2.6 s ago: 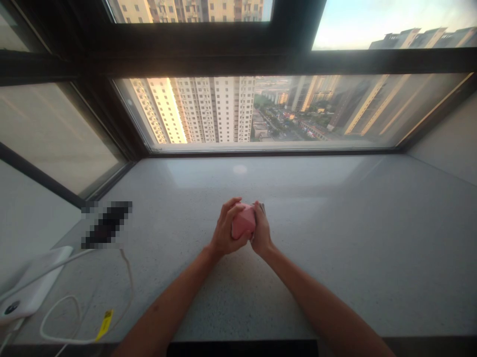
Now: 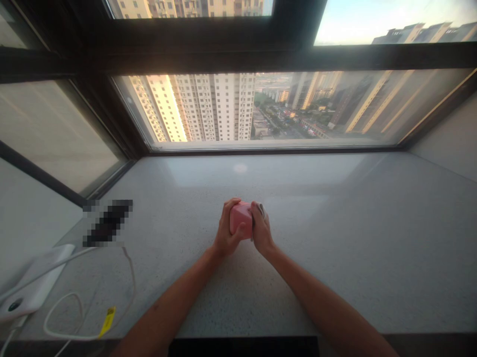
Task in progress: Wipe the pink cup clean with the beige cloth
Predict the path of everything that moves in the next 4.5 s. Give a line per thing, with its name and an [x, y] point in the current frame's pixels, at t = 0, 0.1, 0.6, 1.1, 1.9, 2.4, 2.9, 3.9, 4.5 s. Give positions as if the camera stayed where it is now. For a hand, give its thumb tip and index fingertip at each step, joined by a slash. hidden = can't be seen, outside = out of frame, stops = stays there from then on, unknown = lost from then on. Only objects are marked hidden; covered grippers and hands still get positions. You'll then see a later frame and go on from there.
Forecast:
left hand: [245, 225]/[241, 203] [251, 232]/[243, 206] [235, 214]/[239, 201] [252, 232]/[242, 206] [250, 234]/[244, 209] [241, 222]/[239, 201] [233, 210]/[238, 198] [236, 215]/[239, 203] [246, 228]/[239, 205]

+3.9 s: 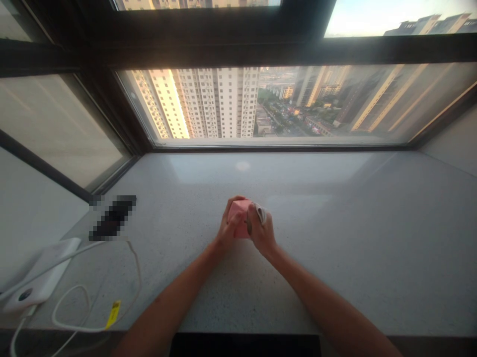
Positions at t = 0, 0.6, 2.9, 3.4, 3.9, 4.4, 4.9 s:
pink faceted cup: [240, 218] [243, 216] [251, 216] stops
beige cloth: [259, 214] [264, 207] [266, 201] stops
left hand: [239, 213]/[242, 201] [250, 226]/[243, 202] [256, 240]/[247, 198] [254, 241]/[249, 201] [251, 237]/[247, 201] stops
right hand: [249, 204]/[250, 220] [255, 201]/[253, 216] [259, 195]/[252, 205] [258, 195]/[253, 204] [255, 197]/[251, 206] stops

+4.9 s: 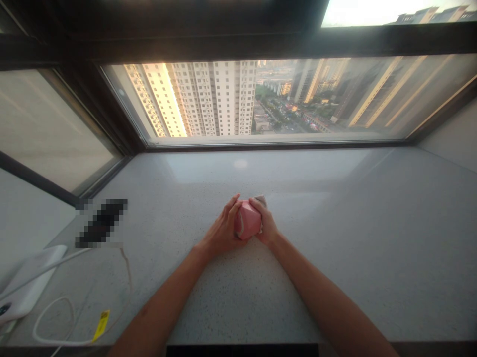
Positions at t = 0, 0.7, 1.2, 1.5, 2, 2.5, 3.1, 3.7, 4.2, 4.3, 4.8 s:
pink faceted cup: [248, 219] [247, 218] [244, 218] [241, 219] [236, 223] [240, 222] [245, 217] [244, 219] [236, 224] [237, 223] [250, 216]
beige cloth: [261, 201] [262, 203] [263, 207] [262, 209] [256, 217] [259, 212] [265, 207] [264, 208] [256, 218] [257, 217] [268, 203]
left hand: [246, 237]/[242, 202] [245, 236]/[243, 203] [247, 238]/[239, 204] [249, 244]/[238, 202] [239, 234]/[244, 210] [241, 250]/[230, 192] [245, 235]/[240, 203] [247, 241]/[238, 201] [241, 235]/[239, 208] [239, 232]/[239, 207] [250, 241]/[238, 198]
right hand: [251, 199]/[249, 207] [251, 199]/[250, 207] [253, 200]/[254, 211] [253, 201]/[251, 214] [243, 214]/[246, 229] [250, 204]/[250, 220] [257, 200]/[256, 212] [257, 201]/[255, 213] [246, 212]/[247, 227] [247, 210]/[248, 225] [260, 196]/[260, 207]

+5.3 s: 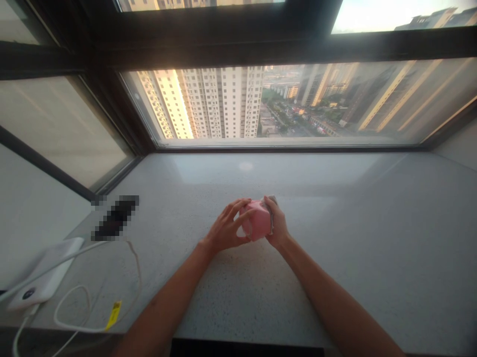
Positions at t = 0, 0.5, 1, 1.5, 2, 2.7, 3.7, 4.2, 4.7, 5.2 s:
pink faceted cup: [256, 220] [256, 217] [252, 218] [256, 217] [246, 220] [253, 217] [246, 220] [247, 219] [244, 222] [256, 218]
beige cloth: [271, 205] [274, 205] [272, 207] [273, 203] [266, 212] [272, 204] [268, 211] [268, 211] [261, 219] [271, 204]
left hand: [253, 235]/[256, 209] [260, 249]/[249, 197] [260, 240]/[250, 200] [261, 255]/[246, 197] [247, 225]/[246, 198] [261, 249]/[244, 195] [252, 228]/[245, 196] [245, 218]/[247, 199] [237, 208]/[251, 204] [263, 251]/[246, 198]
right hand: [265, 196]/[266, 208] [266, 197]/[268, 209] [265, 200]/[262, 213] [265, 196]/[266, 207] [257, 204]/[257, 218] [264, 197]/[262, 208] [259, 203]/[261, 219] [257, 205]/[259, 220] [249, 214]/[257, 230] [264, 197]/[268, 210]

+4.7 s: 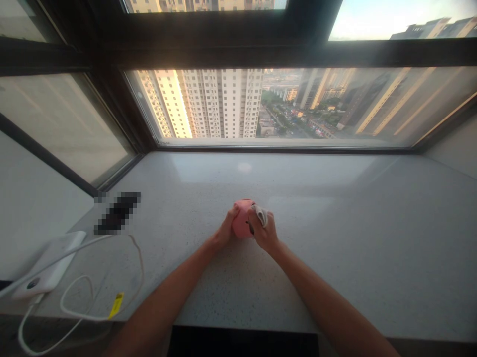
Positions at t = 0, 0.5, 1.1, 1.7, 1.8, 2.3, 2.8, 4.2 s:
pink faceted cup: [244, 218] [255, 215] [253, 216] [252, 217] [251, 217] stops
beige cloth: [260, 215] [269, 201] [268, 200] [267, 201] [267, 201] [264, 201] [262, 202] [262, 209]
left hand: [236, 205]/[250, 202] [261, 246]/[245, 195] [259, 238]/[247, 199] [258, 239]/[246, 200] [258, 239]/[246, 200] [256, 240]/[244, 199] [257, 242]/[247, 201] [258, 246]/[246, 202]
right hand: [249, 210]/[256, 226] [263, 194]/[267, 207] [260, 195]/[261, 207] [259, 197]/[263, 208] [259, 198]/[263, 208] [258, 197]/[260, 209] [253, 200]/[257, 210] [245, 213]/[246, 218]

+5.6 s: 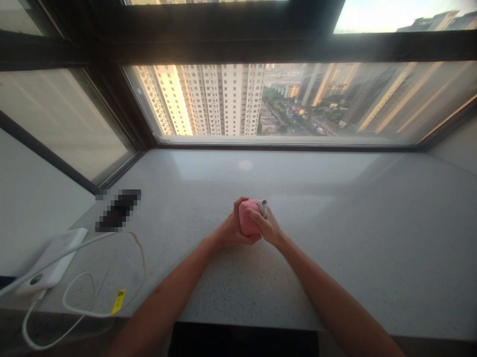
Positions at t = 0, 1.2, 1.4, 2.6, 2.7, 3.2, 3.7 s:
beige cloth: [264, 208] [264, 202] [266, 199] [264, 200] [266, 200] [265, 212] [266, 207]
left hand: [258, 240]/[248, 199] [261, 246]/[246, 194] [263, 244]/[254, 199] [260, 251]/[256, 201] [260, 244]/[260, 204] [255, 229]/[250, 192] [259, 238]/[248, 195]
right hand: [247, 209]/[250, 217] [252, 203]/[254, 210] [257, 198]/[262, 207] [256, 196]/[252, 205] [257, 194]/[250, 205] [249, 212]/[251, 221] [255, 206]/[251, 217]

